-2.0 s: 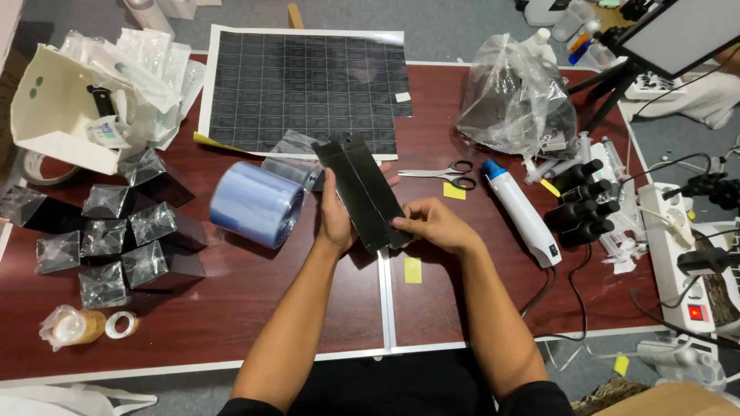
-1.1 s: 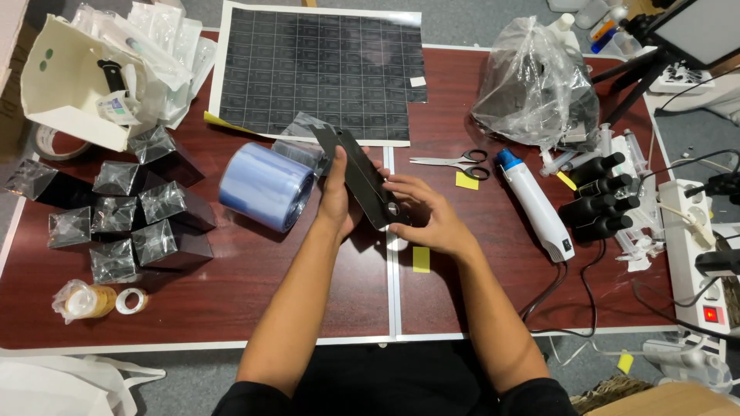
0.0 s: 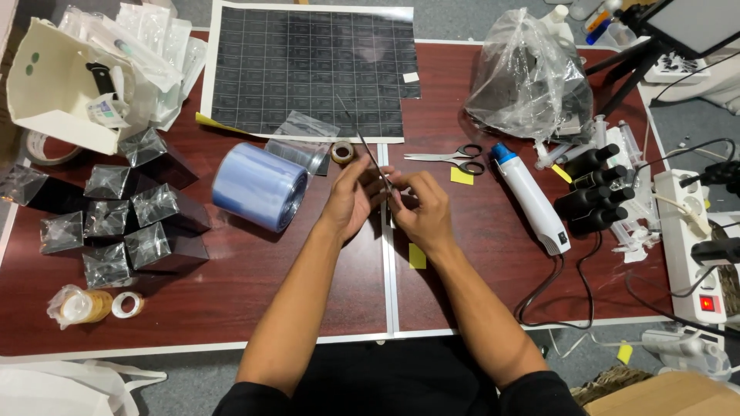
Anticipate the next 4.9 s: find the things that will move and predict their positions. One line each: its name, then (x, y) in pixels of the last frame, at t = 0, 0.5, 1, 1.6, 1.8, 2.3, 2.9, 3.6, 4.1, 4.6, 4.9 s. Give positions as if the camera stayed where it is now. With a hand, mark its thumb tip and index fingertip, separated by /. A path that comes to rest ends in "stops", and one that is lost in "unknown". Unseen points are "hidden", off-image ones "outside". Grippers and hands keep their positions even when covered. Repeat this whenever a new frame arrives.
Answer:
black cardboard packaging box: (372, 162) (367, 172) (371, 175) (382, 171) (382, 178) (389, 180) (401, 203) (395, 202) (399, 189) (407, 180) (413, 168)
left hand: (369, 156)/(374, 164) (369, 154)/(376, 163) (371, 157)/(377, 162) (387, 161)/(386, 165) (382, 158)/(379, 159) (406, 183)/(391, 156) (407, 184)/(392, 173) (406, 178)/(386, 169) (396, 173)/(374, 147) (404, 187)/(387, 141) (400, 175)/(396, 158)
right hand: (393, 189)/(394, 185) (387, 194)/(380, 184) (385, 193)/(380, 180) (390, 206)/(386, 167) (389, 194)/(385, 166) (426, 173)/(422, 149) (414, 181)/(425, 158) (409, 182)/(412, 167) (422, 170)/(420, 160) (418, 179)/(432, 148) (407, 188)/(441, 146)

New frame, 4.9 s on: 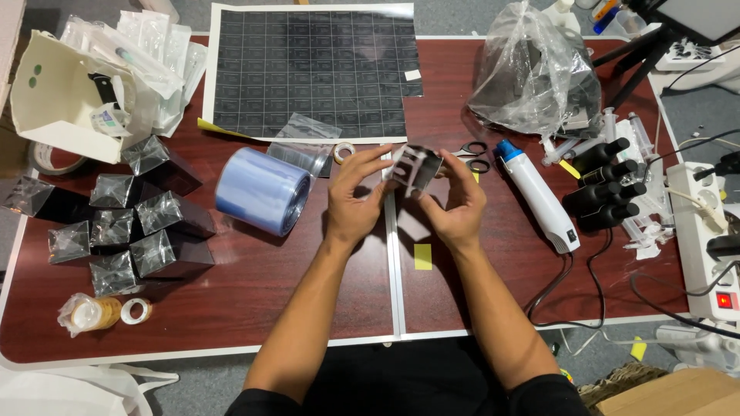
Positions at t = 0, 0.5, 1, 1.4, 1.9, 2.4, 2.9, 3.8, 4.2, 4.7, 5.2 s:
black cardboard packaging box: (413, 170) (394, 166) (394, 199) (396, 170) (404, 176) (392, 171) (396, 174) (390, 163) (379, 162) (391, 160) (392, 161)
left hand: (400, 178)/(395, 161) (406, 187)/(394, 157) (401, 187)/(394, 154) (395, 178)/(388, 170) (403, 211)/(406, 180) (393, 195)/(390, 185) (374, 188)/(393, 177) (384, 184)/(400, 175) (389, 176)/(376, 177) (388, 188)/(395, 169) (404, 202)/(399, 167)
right hand: (408, 190)/(441, 147) (416, 191)/(453, 160) (413, 183)/(433, 152) (412, 203)/(432, 161) (435, 188)/(433, 154) (421, 187)/(421, 159) (429, 184)/(405, 181) (413, 188)/(408, 173) (398, 197)/(400, 168) (409, 186)/(418, 158) (413, 184)/(418, 166)

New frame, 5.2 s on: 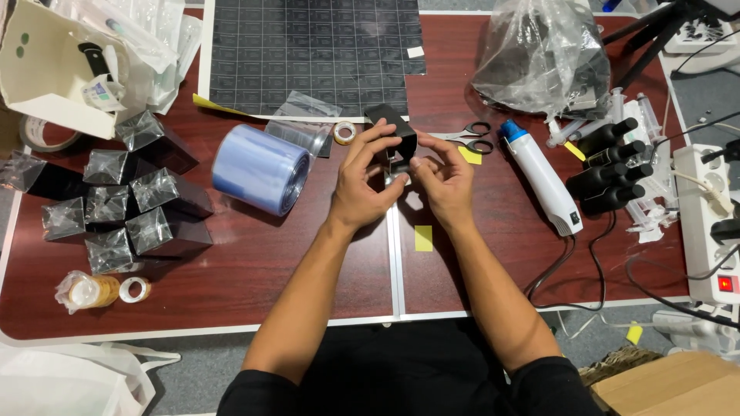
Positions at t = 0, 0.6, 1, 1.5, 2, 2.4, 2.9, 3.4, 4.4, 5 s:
left hand: (405, 178)/(402, 142) (398, 169)/(397, 145) (388, 165)/(391, 147) (393, 164)/(393, 138) (396, 163)/(400, 139) (395, 173)/(403, 138) (386, 162)/(394, 136) (391, 161)/(395, 134) (394, 163)/(391, 134) (410, 168)/(405, 157)
right hand: (415, 161)/(421, 142) (405, 168)/(412, 156) (400, 167)/(402, 162) (403, 168)/(399, 163) (401, 169)/(405, 160) (403, 169)/(407, 158) (401, 170)/(407, 155) (406, 169)/(402, 160) (404, 164)/(417, 147) (417, 158)/(425, 136)

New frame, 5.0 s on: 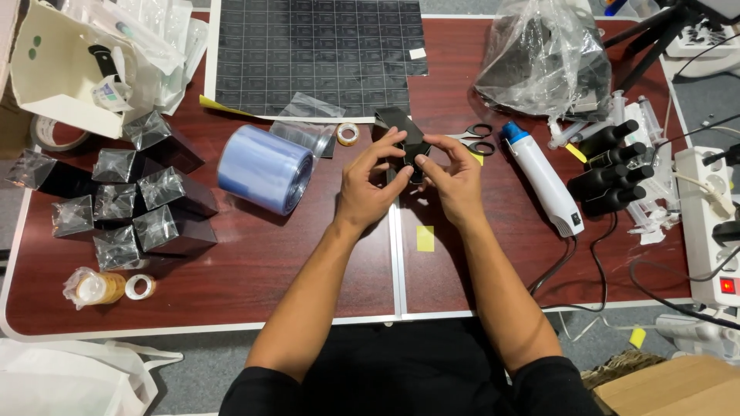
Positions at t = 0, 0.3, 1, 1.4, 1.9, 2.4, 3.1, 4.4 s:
left hand: (412, 168)/(407, 157) (414, 173)/(411, 163) (407, 172)/(410, 166) (404, 164)/(403, 164) (402, 174)/(406, 162) (397, 174)/(398, 170) (397, 153)/(396, 137) (401, 167)/(415, 136)

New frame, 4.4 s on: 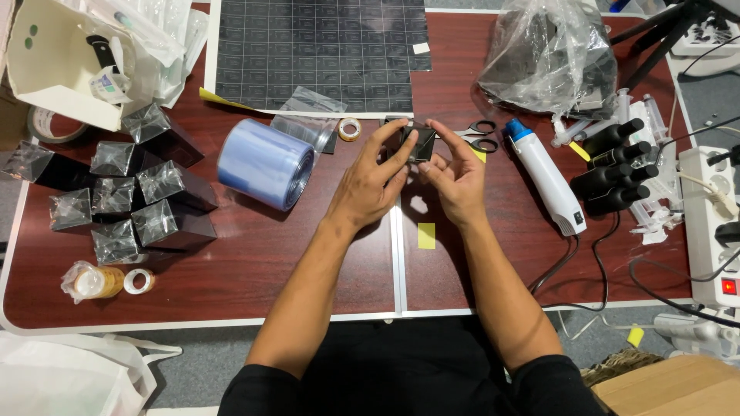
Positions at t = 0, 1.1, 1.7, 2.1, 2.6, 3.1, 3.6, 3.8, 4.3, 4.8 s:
black cardboard packaging box: (414, 142) (403, 140) (398, 134) (399, 136) (396, 134) (400, 139) (408, 121) (412, 118) (400, 144) (391, 154)
left hand: (404, 164)/(418, 132) (410, 161)/(409, 135) (413, 165)/(413, 140) (414, 166)/(407, 132) (410, 159)/(410, 135) (410, 163)/(399, 149) (410, 158)/(383, 117) (388, 156)/(383, 131) (349, 128)/(352, 119) (342, 121)/(349, 109)
right hand: (422, 164)/(438, 121) (423, 158)/(421, 153) (423, 155)/(429, 149) (426, 152)/(437, 120) (423, 148)/(425, 136) (437, 142)/(428, 141) (444, 145)/(435, 147) (415, 151)/(413, 155) (439, 152)/(444, 145) (402, 206)/(393, 177)

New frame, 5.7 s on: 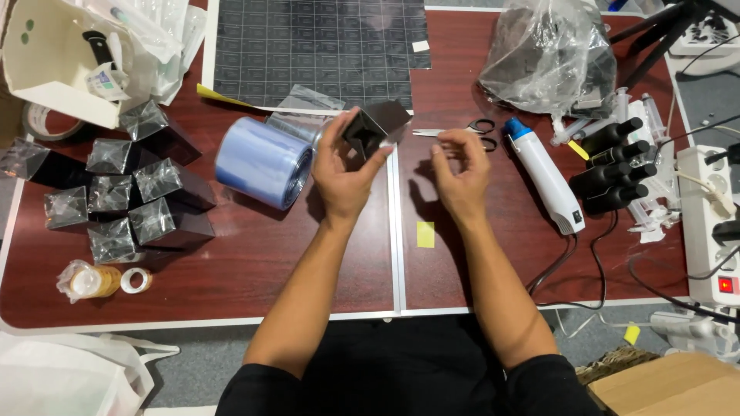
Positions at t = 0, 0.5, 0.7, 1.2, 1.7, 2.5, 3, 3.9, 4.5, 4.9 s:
black cardboard packaging box: (373, 128) (399, 132) (399, 129) (393, 122) (389, 118) (402, 123) (403, 100) (407, 142) (421, 117) (417, 128)
left hand: (394, 148)/(342, 112) (418, 165)/(403, 132) (406, 155)/(401, 134) (402, 150)/(396, 137) (405, 151)/(396, 140) (381, 144)/(383, 128) (394, 149)/(391, 140) (397, 182)/(392, 138) (395, 158)/(371, 113) (391, 162)/(393, 140)
right hand: (436, 147)/(439, 140) (416, 160)/(425, 139) (416, 159)/(423, 139) (411, 156)/(422, 147) (413, 156)/(427, 147) (425, 150)/(425, 126) (420, 154)/(420, 138) (406, 171)/(416, 162) (409, 159)/(426, 127) (398, 170)/(415, 129)

